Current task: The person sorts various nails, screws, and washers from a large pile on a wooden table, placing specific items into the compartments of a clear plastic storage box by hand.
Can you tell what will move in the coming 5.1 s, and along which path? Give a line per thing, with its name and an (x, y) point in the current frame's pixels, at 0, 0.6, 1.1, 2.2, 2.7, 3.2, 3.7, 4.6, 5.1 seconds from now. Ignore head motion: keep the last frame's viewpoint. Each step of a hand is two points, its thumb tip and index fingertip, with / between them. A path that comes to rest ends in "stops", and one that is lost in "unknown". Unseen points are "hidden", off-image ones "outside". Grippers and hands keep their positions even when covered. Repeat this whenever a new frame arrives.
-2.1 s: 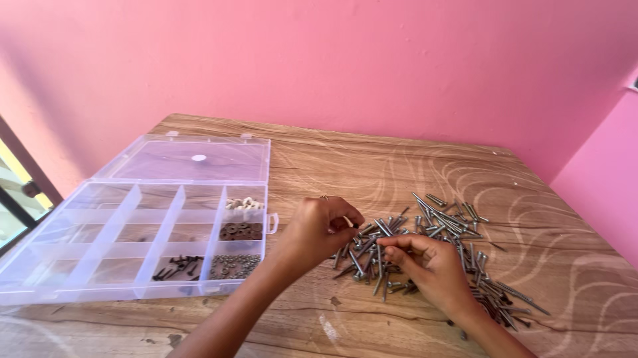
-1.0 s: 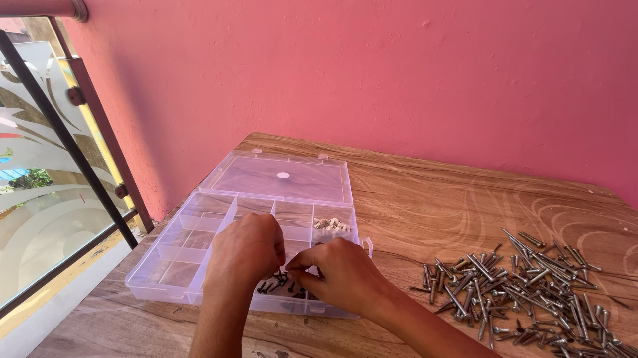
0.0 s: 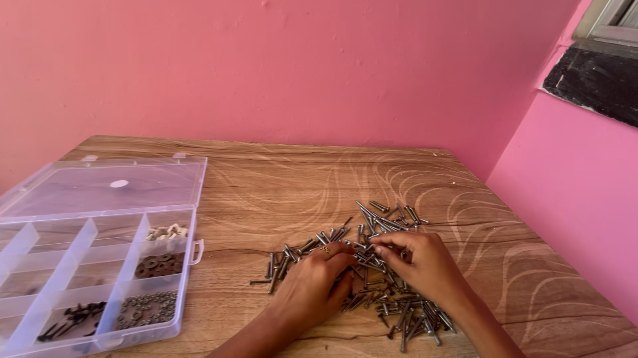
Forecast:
pile of nails and screws: (371, 266) (367, 252) (367, 252) (371, 261) stops
small bunch of black screws: hidden (351, 270) (345, 276) (336, 270) (337, 267) (338, 263) (337, 258) stops
left hand: (350, 274)/(353, 263) (349, 276)/(350, 269) (355, 286)/(350, 274) (348, 273)/(347, 268) (347, 267)/(347, 259) (349, 265)/(350, 255) (348, 255)/(347, 250) stops
right hand: (377, 251)/(372, 241) (362, 285)/(362, 279) (361, 278)/(359, 273) (393, 276)/(385, 267) (379, 273)/(378, 265) (369, 269)/(358, 249) (366, 261)/(359, 246) (363, 262)/(357, 251) (362, 265)/(355, 253)

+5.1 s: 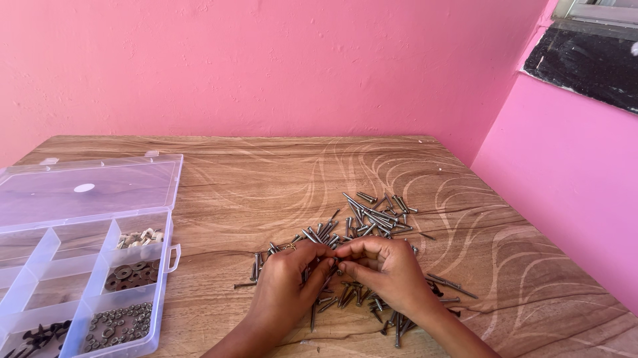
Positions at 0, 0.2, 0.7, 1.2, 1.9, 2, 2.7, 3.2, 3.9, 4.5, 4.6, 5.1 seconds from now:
small bunch of black screws: (323, 262) (328, 264) (200, 257) (31, 335) (29, 340) (29, 340) hidden hidden hidden hidden hidden hidden
left hand: (330, 262)/(329, 255) (330, 265)/(329, 262) (212, 260)/(216, 255) (17, 342)/(21, 314) (14, 303)/(13, 283) (25, 305)/(9, 283) (225, 258)/(218, 251) (351, 317)/(333, 254) (345, 305)/(335, 254) (342, 302)/(337, 267) (341, 301)/(336, 269) (339, 296)/(335, 271)
right hand: (345, 265)/(338, 253) (344, 263)/(337, 252) (294, 281)/(288, 269) (57, 329)/(54, 318) (44, 322)/(43, 312) (34, 323)/(34, 313) (239, 281)/(235, 271) (381, 288)/(372, 259) (369, 293)/(363, 270) (377, 275)/(367, 269) (371, 261)/(368, 261) (376, 282)/(367, 270)

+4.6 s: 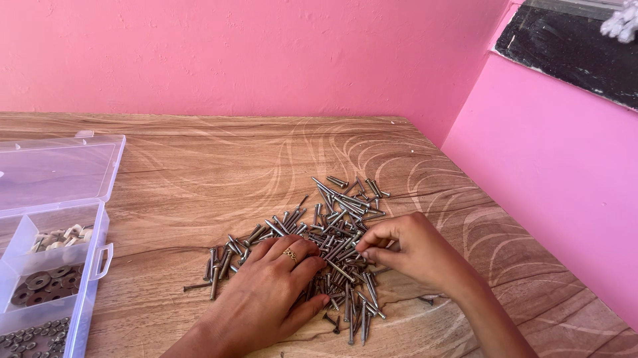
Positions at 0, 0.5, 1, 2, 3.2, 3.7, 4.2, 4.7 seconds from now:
left hand: (327, 301)/(320, 264) (324, 295)/(319, 267) (322, 293)/(318, 266) (313, 271)/(315, 256) (306, 268)/(311, 246) (306, 269)/(312, 246) (308, 271)/(314, 246) (310, 276)/(315, 251)
right hand: (358, 254)/(355, 254) (363, 276)/(353, 263) (362, 272)/(347, 253) (366, 242)/(363, 231) (365, 254)/(353, 239) (339, 266)/(330, 249) stops

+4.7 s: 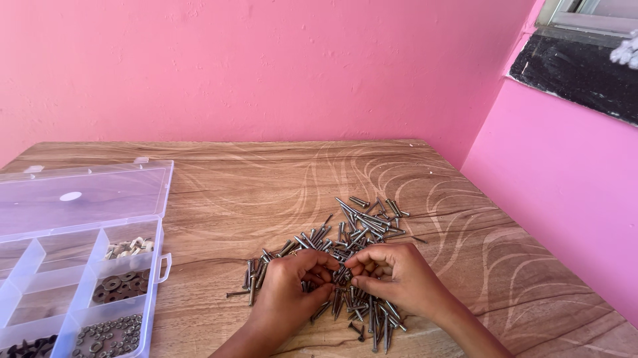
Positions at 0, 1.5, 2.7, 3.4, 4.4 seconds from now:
small bunch of black screws: (315, 279) (24, 357) hidden hidden hidden
left hand: (332, 288)/(336, 265) outside/(13, 340) (344, 290)/(347, 263) (330, 291)/(336, 273) (329, 286)/(332, 281)
right hand: (356, 282)/(346, 264) (49, 355)/(41, 337) (364, 266)/(360, 254) (361, 288)/(360, 280) (372, 287)/(370, 280)

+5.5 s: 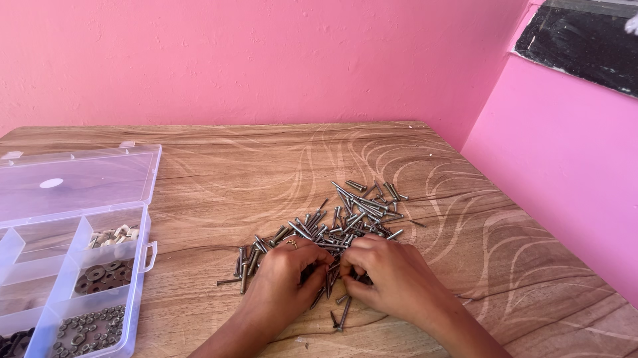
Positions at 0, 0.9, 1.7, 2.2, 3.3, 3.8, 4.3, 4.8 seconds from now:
small bunch of black screws: (314, 271) (287, 246) (287, 267) (296, 275) (320, 264) (190, 305) outside outside
left hand: (322, 271)/(326, 259) (307, 240)/(306, 237) (289, 283)/(301, 272) (294, 286)/(308, 279) (326, 271)/(323, 266) (202, 308)/(199, 300) outside (65, 285)/(71, 280)
right hand: (349, 282)/(353, 275) (334, 322)/(332, 301) (334, 289)/(334, 283) (335, 289)/(331, 281) (335, 263)/(328, 255) (222, 300)/(222, 291) (10, 352)/(13, 336) (77, 308)/(79, 300)

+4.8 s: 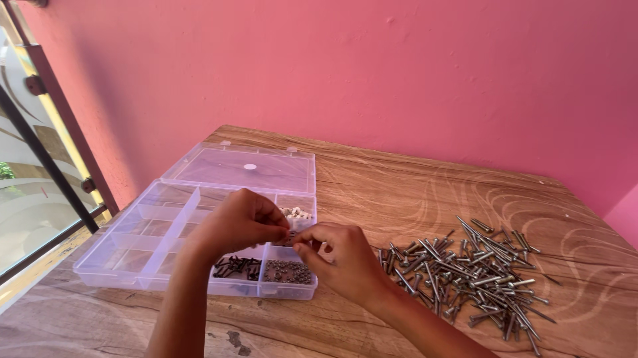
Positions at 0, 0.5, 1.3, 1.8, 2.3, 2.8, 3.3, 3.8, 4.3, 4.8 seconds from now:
pile of nails and screws: (467, 273) (467, 273) (476, 265) (480, 261) (480, 261) (480, 261) (480, 261) (480, 261) (473, 264) (475, 264)
small bunch of black screws: hidden hidden hidden (471, 285) (456, 284) (457, 286) (455, 284) (456, 282) (455, 278) (453, 275)
left hand: (285, 233)/(284, 232) (458, 299)/(461, 286) (472, 300)/(470, 291) (481, 298)/(476, 277) (473, 296)/(467, 285) (472, 293)/(468, 288) (470, 290)/(470, 280) (462, 286)/(466, 280) (465, 299)/(470, 289) (461, 275)/(468, 268)
right hand: (297, 249)/(294, 245) (473, 265)/(467, 256) (497, 319)/(495, 312) (489, 291)/(481, 284) (503, 293)/(497, 290) (498, 307)/(498, 301) (491, 292)/(497, 292) (489, 283)/(489, 275) (483, 289)/(485, 281) (499, 277)/(496, 269)

